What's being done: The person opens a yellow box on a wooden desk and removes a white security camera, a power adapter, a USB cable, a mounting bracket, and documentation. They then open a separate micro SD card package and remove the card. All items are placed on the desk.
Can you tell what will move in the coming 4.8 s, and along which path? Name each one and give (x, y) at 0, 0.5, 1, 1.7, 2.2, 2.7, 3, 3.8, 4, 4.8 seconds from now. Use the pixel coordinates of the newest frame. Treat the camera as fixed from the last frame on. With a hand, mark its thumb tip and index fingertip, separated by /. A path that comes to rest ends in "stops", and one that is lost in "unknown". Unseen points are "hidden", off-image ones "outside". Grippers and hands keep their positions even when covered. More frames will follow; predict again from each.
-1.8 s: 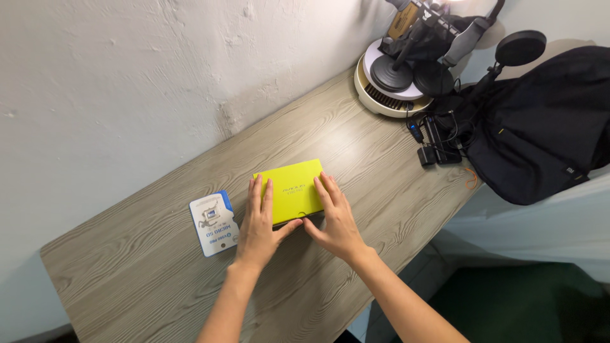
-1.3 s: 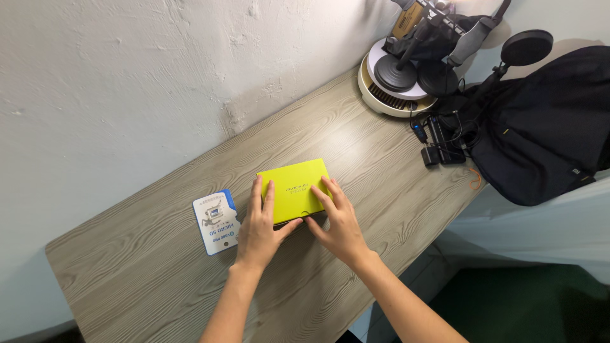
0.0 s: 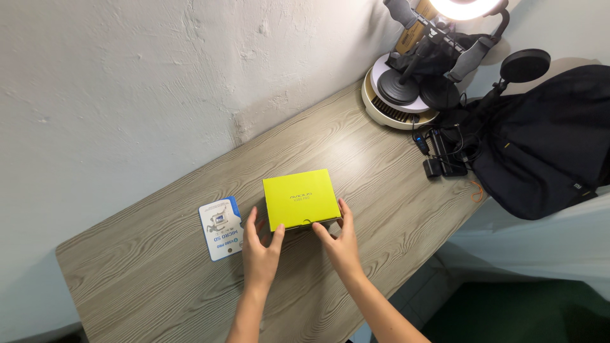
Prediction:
left hand: (282, 226)/(254, 209) (297, 229)/(263, 193) (294, 222)/(264, 193) (293, 222)/(261, 192) (296, 228)/(268, 188) (299, 230)/(292, 181) (302, 226)/(291, 172) (281, 139)/(265, 134) (277, 139)/(265, 135) (295, 185)/(275, 161)
right hand: (314, 225)/(340, 199) (311, 224)/(336, 198) (308, 222)/(337, 198) (312, 238)/(337, 196) (308, 239)/(305, 224) (309, 246)/(310, 242) (309, 245)/(309, 241) (316, 218)/(321, 208) (312, 220)/(318, 196) (353, 194)/(356, 175)

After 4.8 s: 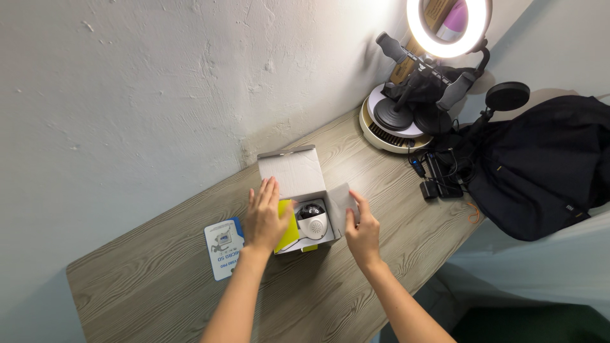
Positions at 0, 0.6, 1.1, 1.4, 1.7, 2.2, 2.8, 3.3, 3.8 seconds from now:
white security camera: (310, 222) (310, 222) (310, 222) (310, 222) (310, 222) (310, 222) (301, 222) (310, 209) (348, 182)
left hand: (295, 202)/(276, 180) (266, 220)/(258, 178) (264, 229)/(252, 203) (283, 242)/(248, 205) (283, 246)/(240, 208) (272, 230)/(267, 203) (292, 250)/(271, 203) (301, 246)/(270, 197) (293, 235)/(266, 198)
right hand: (350, 210)/(351, 192) (341, 216)/(349, 197) (337, 216)/(341, 198) (324, 225)/(343, 199) (317, 232)/(343, 200) (304, 244)/(318, 202) (307, 233)/(321, 205) (313, 222)/(327, 185) (352, 196)/(364, 159)

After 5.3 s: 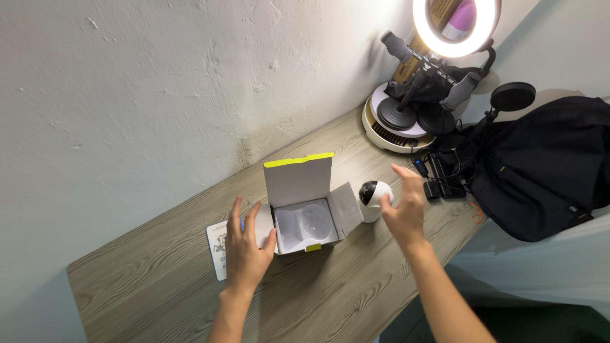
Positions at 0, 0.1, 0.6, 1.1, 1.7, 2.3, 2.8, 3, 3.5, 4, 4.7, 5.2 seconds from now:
yellow cardboard box: (304, 218) (304, 219) (304, 223) (306, 224) (308, 224) (309, 218) (304, 228) (305, 232) (294, 244) (295, 236) (295, 239) (296, 241)
white molded plastic tray: (305, 226) (305, 226) (301, 231) (304, 231) (307, 230) (313, 225) (330, 211) (346, 201) (351, 134) (321, 160) stops
round black mounting bracket: hidden hidden hidden hidden (277, 217) (270, 217) (274, 222) (271, 224) (253, 237) (257, 232) hidden hidden
left hand: (274, 232)/(257, 204) (270, 227)/(256, 209) (272, 232)/(253, 211) (273, 235)/(277, 214) (276, 231)/(270, 212) (274, 220)/(263, 214) (275, 229)/(270, 220) (274, 231)/(267, 218) (257, 245)/(247, 228) (260, 239)/(250, 222) (269, 244)/(264, 231) (276, 254)/(285, 238)
right hand: (386, 191)/(395, 163) (367, 192)/(367, 183) (313, 246)/(310, 239) (300, 258)/(302, 252) (300, 263)/(313, 245) (304, 250)/(315, 242) (352, 192)/(343, 197) (385, 170)/(369, 173) (357, 153)/(354, 149) (322, 177)/(308, 166) (296, 246)/(288, 234) (294, 252)/(286, 233)

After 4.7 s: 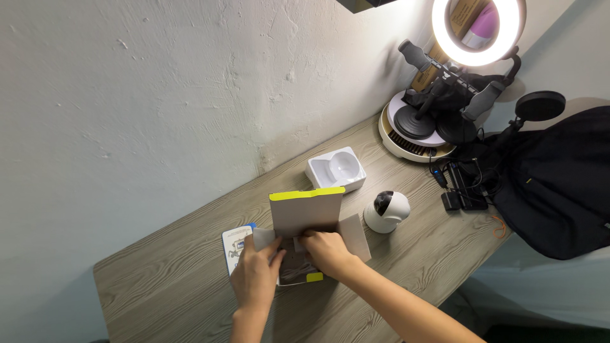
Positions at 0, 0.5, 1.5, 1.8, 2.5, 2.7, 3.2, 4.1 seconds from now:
yellow cardboard box: (308, 248) (309, 251) (291, 250) (287, 243) (285, 218) (286, 220) (285, 222) (279, 224)
white power adapter: (300, 244) (319, 236) (349, 224) (344, 217) (347, 219) (344, 223) stops
coiled white USB cable: (296, 272) (296, 272) (300, 264) (301, 263) (301, 220) (302, 206) (357, 215) (345, 242)
left hand: (282, 252)/(277, 238) (288, 262)/(297, 247) (281, 268)/(284, 263) (284, 261)/(283, 257) (281, 229)/(283, 229) (296, 212)/(295, 208) (332, 229)/(322, 213) (294, 262)/(294, 257)
right hand: (309, 255)/(301, 242) (306, 260)/(299, 241) (350, 234)/(351, 217) (345, 228)/(346, 209) (355, 233)/(352, 221) (352, 229)/(348, 219) (356, 230)/(358, 215) (330, 229)/(328, 221)

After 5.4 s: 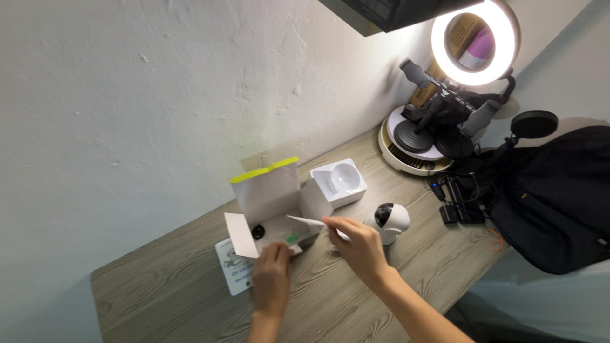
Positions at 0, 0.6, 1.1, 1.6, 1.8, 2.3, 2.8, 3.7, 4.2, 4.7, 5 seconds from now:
yellow cardboard box: (276, 225) (270, 222) (273, 228) (267, 226) (267, 225) (267, 223) (267, 224) (268, 227) (266, 229) (284, 250) (274, 228)
white paper manual: (307, 221) (321, 267) stops
small bag of screws and green anchors: (293, 238) (293, 238) (293, 238) (275, 228) (269, 224) (321, 221) hidden hidden hidden hidden hidden
round black mounting bracket: (257, 232) (257, 232) (257, 232) (257, 232) (257, 232) (257, 232) (257, 232) (256, 235) (260, 217) (298, 230) (318, 237)
left hand: (290, 256)/(288, 253) (281, 260)/(282, 255) (284, 262)/(283, 260) (283, 259)/(281, 258) (280, 257)/(281, 255) (281, 258)/(280, 255) (281, 259)/(280, 256) (274, 265)/(279, 255) (274, 258)/(275, 251) (282, 278)/(284, 277) (278, 261)/(280, 258)
right hand: (331, 232)/(327, 220) (329, 283)/(326, 277) (288, 231)/(285, 227) (288, 235)/(285, 233) (274, 224)/(275, 221) (320, 219)/(322, 218) (321, 217)/(320, 216) (262, 237)/(266, 235) (266, 224)/(269, 220) (338, 220)/(331, 224) (321, 222)/(318, 226)

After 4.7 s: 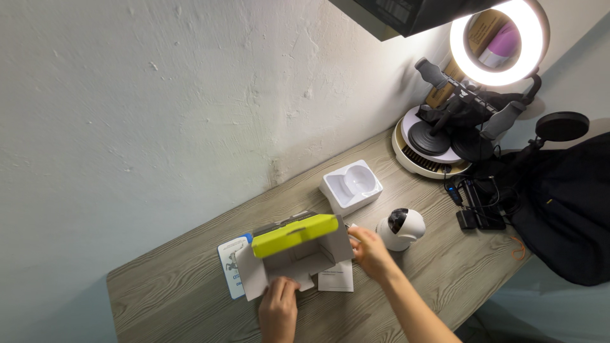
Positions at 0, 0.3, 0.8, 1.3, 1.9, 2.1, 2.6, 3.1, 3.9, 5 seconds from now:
yellow cardboard box: (294, 259) (283, 236) (266, 212) stops
blue and white micro SD card package: (234, 269) (234, 269) (234, 269) (237, 265) (254, 300) (258, 300) (268, 297) stops
white security camera: (400, 229) (400, 229) (400, 229) (400, 229) (400, 229) (400, 229) (400, 229) (402, 233) (387, 237) (366, 264)
white paper manual: (335, 276) (335, 276) (335, 276) (335, 276) (335, 276) (336, 286) (331, 284) (327, 282) (324, 283) (327, 301)
round black mounting bracket: (308, 238) (328, 245) (325, 237) stops
left hand: (292, 288)/(294, 287) (287, 271)/(290, 268) (276, 240)/(277, 234) (241, 273)/(221, 261) (269, 323)/(259, 307) (272, 326)/(262, 305) (337, 318)/(328, 288) (332, 315)/(324, 287) (349, 307)/(344, 280) (367, 286)/(358, 270)
right hand: (350, 229)/(342, 232) (332, 229)/(328, 233) (332, 237)/(331, 225) (337, 240)/(331, 233) (353, 290)/(345, 277) (353, 310)/(344, 295) (403, 273)/(409, 253) (409, 242)/(411, 216) (395, 247)/(399, 214) (394, 265)/(373, 252)

